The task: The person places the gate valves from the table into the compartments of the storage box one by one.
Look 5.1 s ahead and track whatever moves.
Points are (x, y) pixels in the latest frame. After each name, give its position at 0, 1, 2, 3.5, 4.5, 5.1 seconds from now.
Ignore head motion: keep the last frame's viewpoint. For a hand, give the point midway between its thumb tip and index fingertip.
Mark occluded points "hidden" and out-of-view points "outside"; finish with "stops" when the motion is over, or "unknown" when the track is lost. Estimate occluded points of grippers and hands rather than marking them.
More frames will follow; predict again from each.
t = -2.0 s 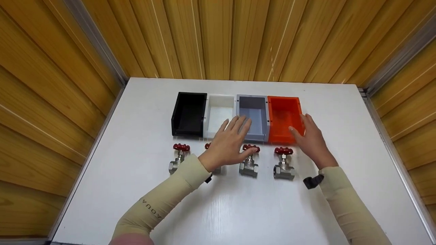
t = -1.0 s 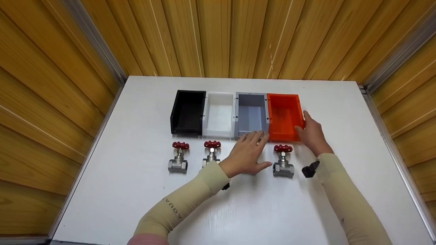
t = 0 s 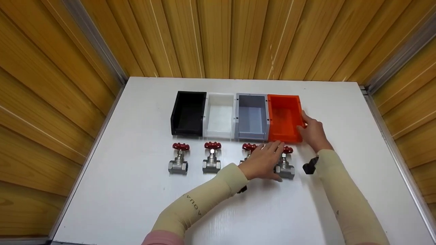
metal gate valve with red handwheel: (285, 164) (285, 164) (287, 163) (287, 146) (287, 135) (286, 130)
left hand: (287, 164) (287, 164) (285, 164) (287, 148) (286, 132) (287, 131)

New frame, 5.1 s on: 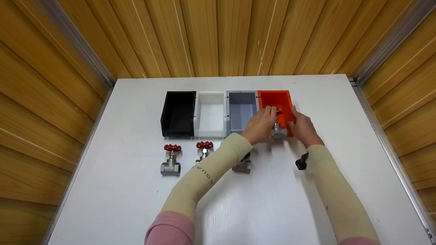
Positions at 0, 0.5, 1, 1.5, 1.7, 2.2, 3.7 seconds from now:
metal gate valve with red handwheel: (277, 126) (278, 123) (278, 120) stops
left hand: (278, 127) (279, 124) (280, 121) (279, 118) (279, 117) (279, 116) (277, 113)

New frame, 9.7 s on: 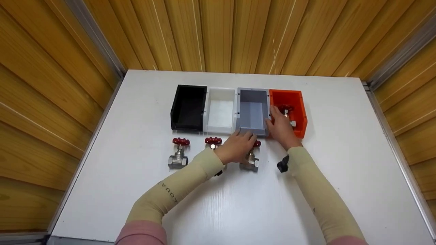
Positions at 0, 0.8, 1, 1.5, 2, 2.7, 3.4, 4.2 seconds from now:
metal gate valve with red handwheel: (251, 157) (251, 157) (251, 158) (253, 156) (253, 151) (253, 142) (254, 133) (254, 123)
left hand: (257, 154) (251, 158) (250, 160) (252, 160) (252, 156) (254, 145) (254, 136) (255, 128)

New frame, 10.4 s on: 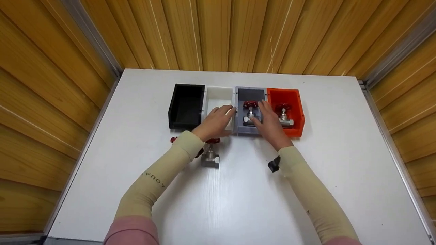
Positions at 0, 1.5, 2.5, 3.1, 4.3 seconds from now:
metal gate valve with red handwheel: (211, 154) (211, 154) (211, 152) (211, 153) (212, 143)
left hand: (237, 123) (220, 147) (214, 153) (212, 153) (213, 143)
right hand: (257, 112) (235, 113) stops

